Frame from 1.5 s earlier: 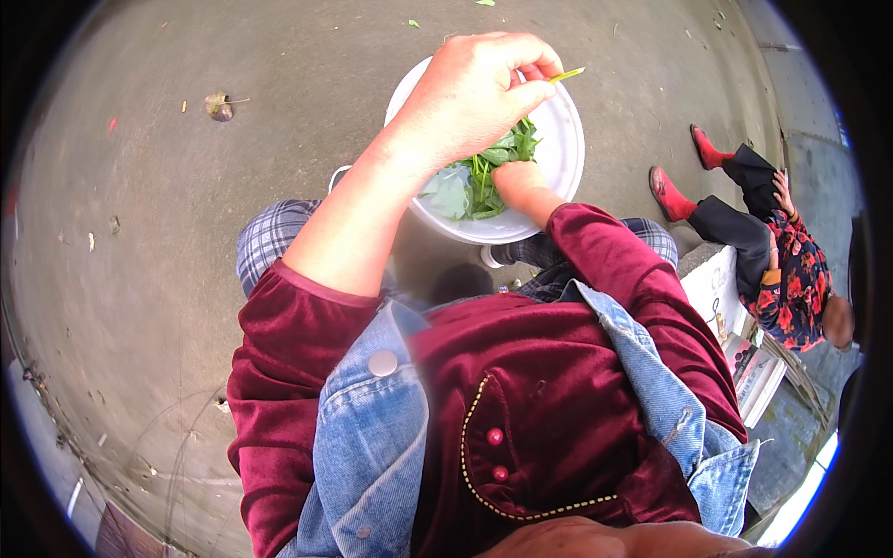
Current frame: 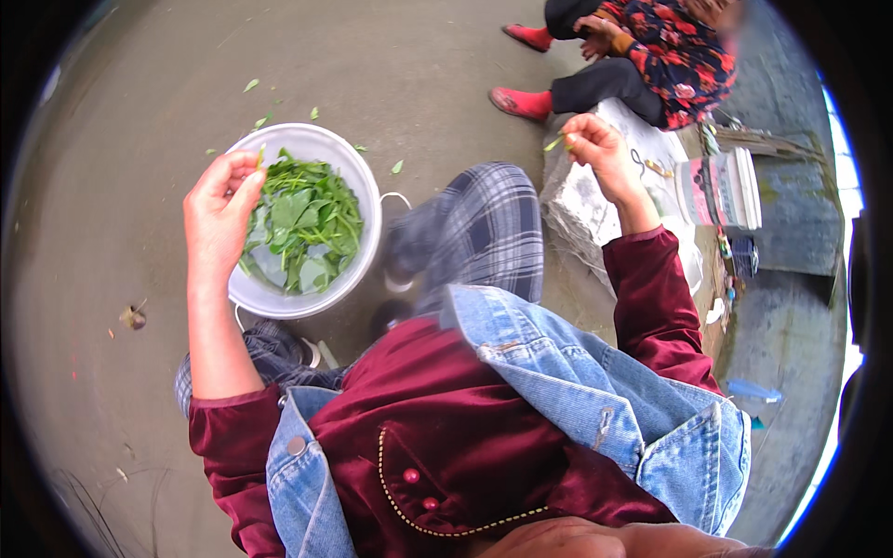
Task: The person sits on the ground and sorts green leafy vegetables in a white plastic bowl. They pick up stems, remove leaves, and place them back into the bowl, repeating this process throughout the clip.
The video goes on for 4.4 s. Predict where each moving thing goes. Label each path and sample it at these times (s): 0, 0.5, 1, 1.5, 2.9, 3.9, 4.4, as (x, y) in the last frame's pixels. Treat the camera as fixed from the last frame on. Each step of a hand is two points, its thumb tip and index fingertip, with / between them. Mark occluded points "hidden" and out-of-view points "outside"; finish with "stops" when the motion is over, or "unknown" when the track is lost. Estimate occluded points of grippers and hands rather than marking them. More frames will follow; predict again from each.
yellow-green vegetable stem: (260, 158) (274, 169) (282, 177) (281, 161) (265, 177) (246, 173) (243, 174)
short green vegetable sprig: (557, 142) (729, 235) hidden hidden hidden hidden hidden
left hand: (259, 172)/(255, 157) (271, 182)/(271, 169) (283, 196)/(278, 182) (284, 184)/(283, 173) (272, 192)/(269, 187) (252, 185)/(251, 178) (249, 188)/(246, 178)
right hand: (572, 139)/(569, 134) (719, 243)/(720, 243) (687, 223)/(691, 223) (509, 100)/(500, 84) (267, 174)/(268, 175) (267, 159)/(264, 168) (270, 162)/(265, 169)

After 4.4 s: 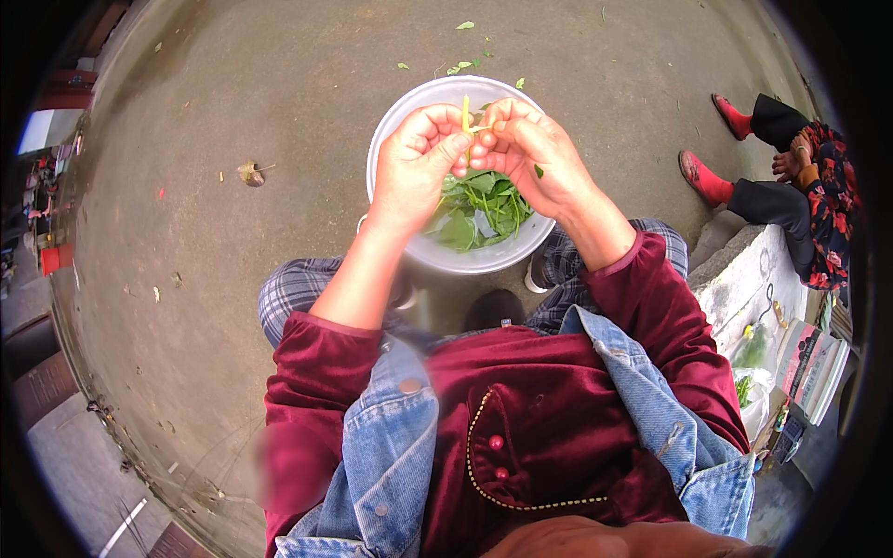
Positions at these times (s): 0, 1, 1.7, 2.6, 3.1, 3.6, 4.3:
yellow-green vegetable stem: (466, 117) (464, 133) (472, 158) (479, 144) (478, 147) (474, 151) (464, 132)
left hand: (467, 134)/(466, 122) (462, 139)/(469, 129) (471, 141)/(476, 112) (471, 158)/(479, 149) (464, 158)/(469, 146) (465, 159)/(466, 150) (450, 145)/(449, 138)
right hand: (499, 122)/(492, 126) (517, 109)/(508, 109) (481, 128)/(474, 133) (484, 117)/(479, 128) (482, 127)/(484, 139) (476, 138)/(473, 146) (470, 125)/(472, 128)

